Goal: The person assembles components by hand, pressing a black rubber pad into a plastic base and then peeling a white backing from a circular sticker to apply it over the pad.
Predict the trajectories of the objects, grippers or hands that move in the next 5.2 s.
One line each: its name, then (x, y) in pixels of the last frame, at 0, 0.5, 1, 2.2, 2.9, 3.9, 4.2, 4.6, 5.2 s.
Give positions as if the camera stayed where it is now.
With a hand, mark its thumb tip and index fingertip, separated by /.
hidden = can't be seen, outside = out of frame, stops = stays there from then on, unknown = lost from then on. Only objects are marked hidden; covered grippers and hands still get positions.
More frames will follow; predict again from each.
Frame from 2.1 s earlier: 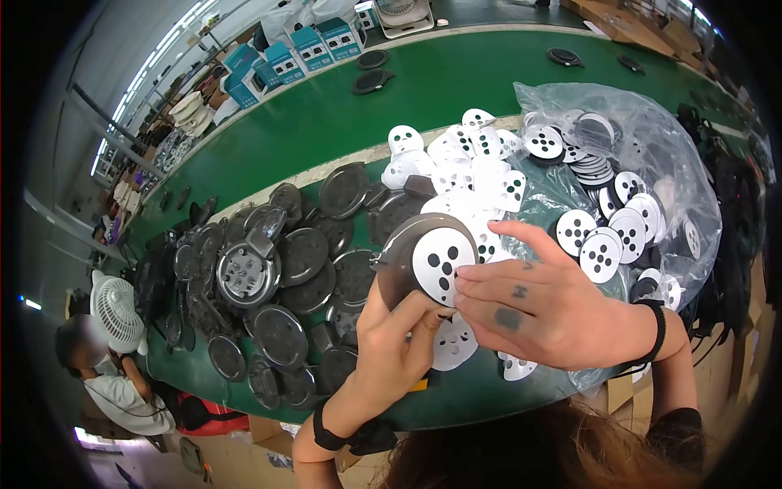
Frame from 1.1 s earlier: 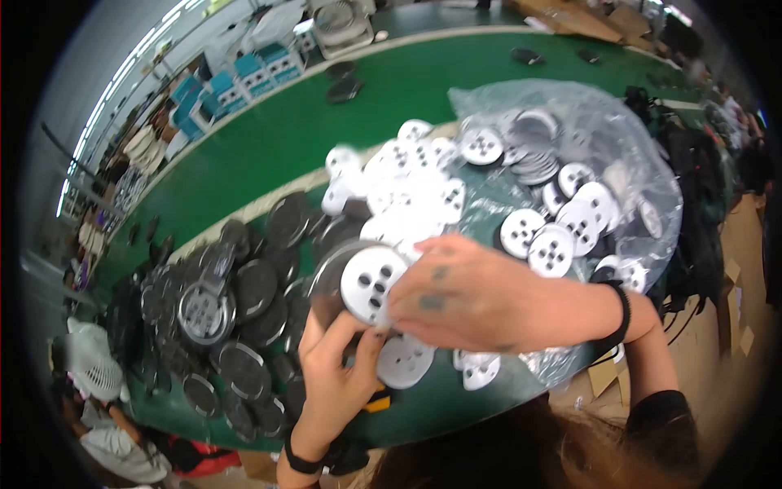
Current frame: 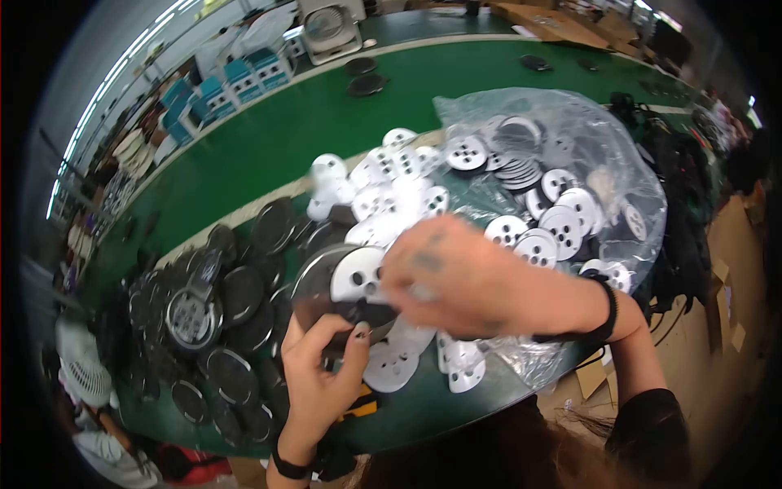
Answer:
smoky translucent plastic base: (342, 293) (287, 296) (295, 306) (316, 303) (323, 304) (350, 320) (353, 320) (359, 321) (349, 308)
round black rubber pad: (364, 308) (307, 283) (322, 293) (355, 273) (400, 240) (388, 295) (386, 295) (388, 293) (364, 287)
white perforated backing paper: (359, 275) (413, 239) hidden hidden hidden hidden hidden hidden hidden
left hand: (360, 332)/(350, 330) (325, 322)/(323, 324) (328, 321)/(345, 323) (356, 338)/(360, 305) (355, 347)/(334, 297) (372, 375)/(341, 281) (374, 373)/(348, 284) (379, 373)/(359, 292) (371, 360)/(345, 278)
right hand: (403, 300)/(401, 289) (412, 277)/(380, 200) (410, 303)/(383, 299) (399, 296)/(374, 229) (421, 229)/(415, 215) (400, 279)/(412, 281) (398, 282)/(406, 279) (403, 282)/(412, 280) (401, 289)/(394, 276)

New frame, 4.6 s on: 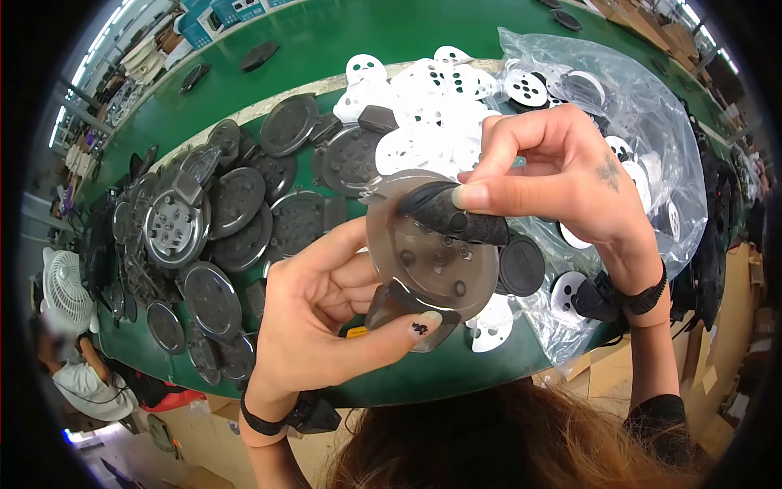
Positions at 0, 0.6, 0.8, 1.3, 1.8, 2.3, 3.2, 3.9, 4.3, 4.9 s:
smoky translucent plastic base: (431, 246) (420, 227) (410, 217) (402, 202) (429, 230) (399, 229) (634, 34) stops
round black rubber pad: (453, 214) (425, 201) (416, 192) (413, 203) (433, 241) (402, 240) (634, 33) stops
smoky translucent plastic base: (351, 159) (351, 159) (351, 159) (351, 159) (351, 159) (351, 159) (351, 159) (351, 159) (326, 175) (320, 266)
left hand: (418, 326)/(407, 207) (408, 305)/(392, 182) (403, 295)/(377, 173) (402, 280)/(361, 161) (422, 273)/(403, 188) (419, 286)/(376, 183) (345, 223)/(340, 173) (349, 222)/(336, 206) (342, 215)/(338, 179) (254, 197)/(273, 159)
right hand: (474, 203)/(488, 203) (470, 212)/(468, 192) (468, 228)/(454, 176) (443, 262)/(434, 142) (441, 198)/(437, 199) (454, 238)/(435, 210) (453, 88)/(440, 90) (373, 121)/(382, 113) (461, 221)/(459, 186) (382, 219)/(371, 164)

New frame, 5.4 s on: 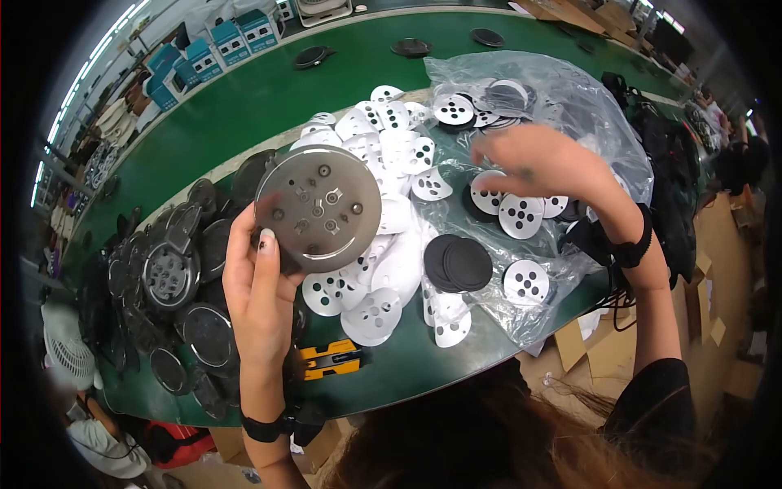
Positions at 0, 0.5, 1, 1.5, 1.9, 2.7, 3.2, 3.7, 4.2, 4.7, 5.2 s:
smoky translucent plastic base: (318, 209) (340, 239) (336, 363) (354, 336) (357, 334) (371, 330) stops
round black rubber pad: (467, 264) (466, 262) (356, 233) (349, 234) (350, 234) (355, 234) (357, 235) (359, 238) (359, 240) (360, 239) (354, 235)
left hand: (266, 236)/(272, 194) (279, 235)/(303, 209) (334, 259)/(358, 266) (346, 260)/(342, 271) (348, 262)/(343, 270) (363, 261)/(355, 255) (365, 267)/(354, 265) stops
right hand: (478, 185)/(475, 148) (476, 284)/(459, 236) (414, 256)/(406, 246) (389, 267)/(388, 246) (391, 267)/(390, 247) (401, 270)/(404, 259) (403, 271)/(406, 260) (405, 273)/(406, 261) (405, 273)/(408, 264) (407, 278)/(408, 266) (404, 269)/(406, 257)

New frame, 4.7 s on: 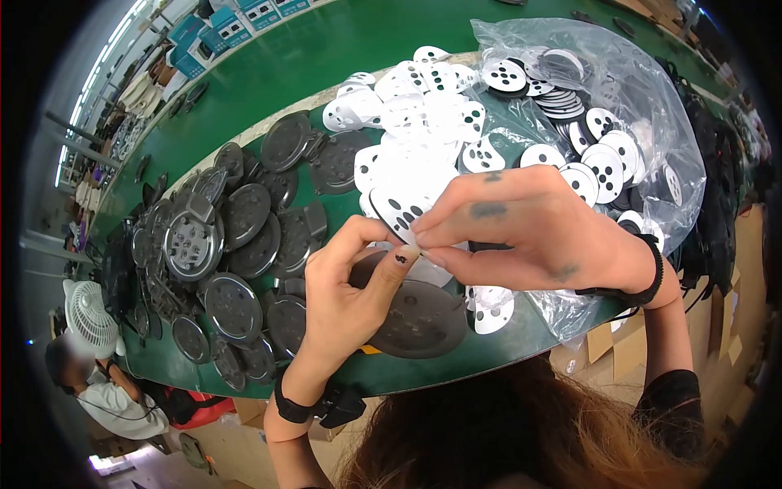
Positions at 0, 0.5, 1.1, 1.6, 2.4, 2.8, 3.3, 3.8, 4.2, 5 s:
smoky translucent plastic base: (415, 318) (414, 325) (418, 321) (399, 318) (369, 355) (366, 362) (365, 371) (332, 241) (374, 232) (368, 218)
round black rubber pad: (403, 216) (396, 211) (401, 207) (407, 222) (451, 288) (457, 321) (453, 327) (467, 179) (463, 202) (446, 207)
white perforated backing paper: (403, 214) (397, 209) (401, 205) (420, 184) hidden hidden hidden hidden hidden hidden
left hand: (411, 248)/(396, 243) (406, 250)/(392, 240) (412, 250)/(397, 235) (381, 245)/(374, 244) (392, 292)/(395, 273) (398, 315)/(403, 300) (396, 317)/(409, 304) (271, 208)/(283, 168) (326, 238)/(323, 180) (364, 288)/(329, 238)
right hand: (455, 264)/(456, 250) (451, 253)/(456, 240) (449, 260)/(456, 246) (462, 183)/(468, 177) (456, 249)/(435, 300) (519, 289)/(440, 320) (500, 324)/(433, 320) (491, 165)/(475, 161) (484, 177)/(479, 171) (468, 189)/(472, 189)

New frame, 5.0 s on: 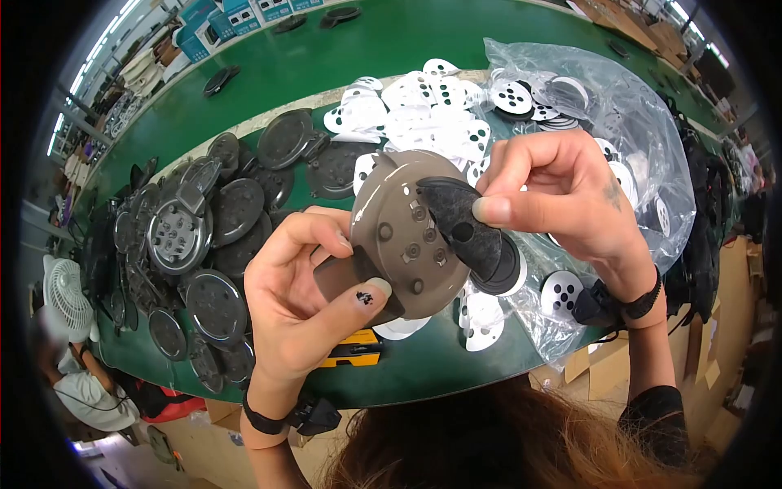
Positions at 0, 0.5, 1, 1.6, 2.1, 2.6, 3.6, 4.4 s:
smoky translucent plastic base: (412, 235) (413, 235) (418, 231) (425, 218) (382, 232) (383, 261) outside outside
round black rubber pad: (463, 226) (456, 227) (447, 223) (435, 222) (388, 233) (389, 259) outside outside
smoky translucent plastic base: (286, 240) (286, 240) (286, 240) (286, 240) (286, 240) (286, 240) (286, 240) (292, 197)
round black rubber pad: (499, 271) (499, 271) (499, 271) (499, 271) (499, 271) (499, 271) (498, 266) (502, 215)
left hand: (375, 303)/(343, 247) (388, 306)/(356, 252) (398, 298)/(379, 250) (385, 282)/(317, 206) (354, 237)/(341, 172) (330, 256)/(336, 172) (399, 308)/(387, 233) (309, 223)/(292, 153)
right hand: (489, 211)/(491, 211) (488, 221)/(503, 218) (474, 235)/(486, 230) (453, 202)/(455, 181) (433, 176)/(429, 223) (448, 211)/(464, 248) (504, 303)/(503, 233) (520, 241)/(509, 224)

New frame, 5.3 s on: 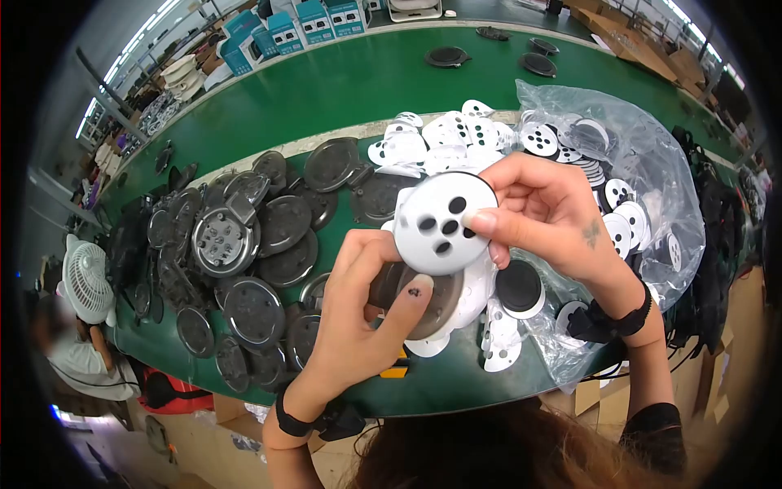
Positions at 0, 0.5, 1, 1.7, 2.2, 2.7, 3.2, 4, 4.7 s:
smoky translucent plastic base: (422, 296) (430, 289) (421, 294) (417, 292) (424, 300) (446, 328) (430, 292) (429, 292) (414, 242)
round black rubber pad: (445, 224) (433, 224) (422, 227) (427, 227) (426, 223) (439, 221) (442, 217) (453, 186) (473, 240)
white perforated backing paper: (445, 224) (432, 223) (422, 225) (475, 171) hidden hidden hidden hidden hidden
left hand: (423, 290)/(425, 264) (416, 271)/(422, 255) (422, 277)/(419, 272) (393, 268)/(391, 260) (388, 257)/(390, 261) (406, 265)/(424, 266) (401, 252)/(403, 236) (395, 260)/(383, 229) (392, 303)/(306, 219)
right hand: (480, 225)/(470, 201) (456, 258)/(455, 237) (462, 274)/(448, 251) (513, 152)/(510, 147) (480, 272)/(456, 144) (469, 272)/(463, 145) (480, 216)/(483, 190) (484, 206)/(485, 180) (494, 224)/(489, 215)

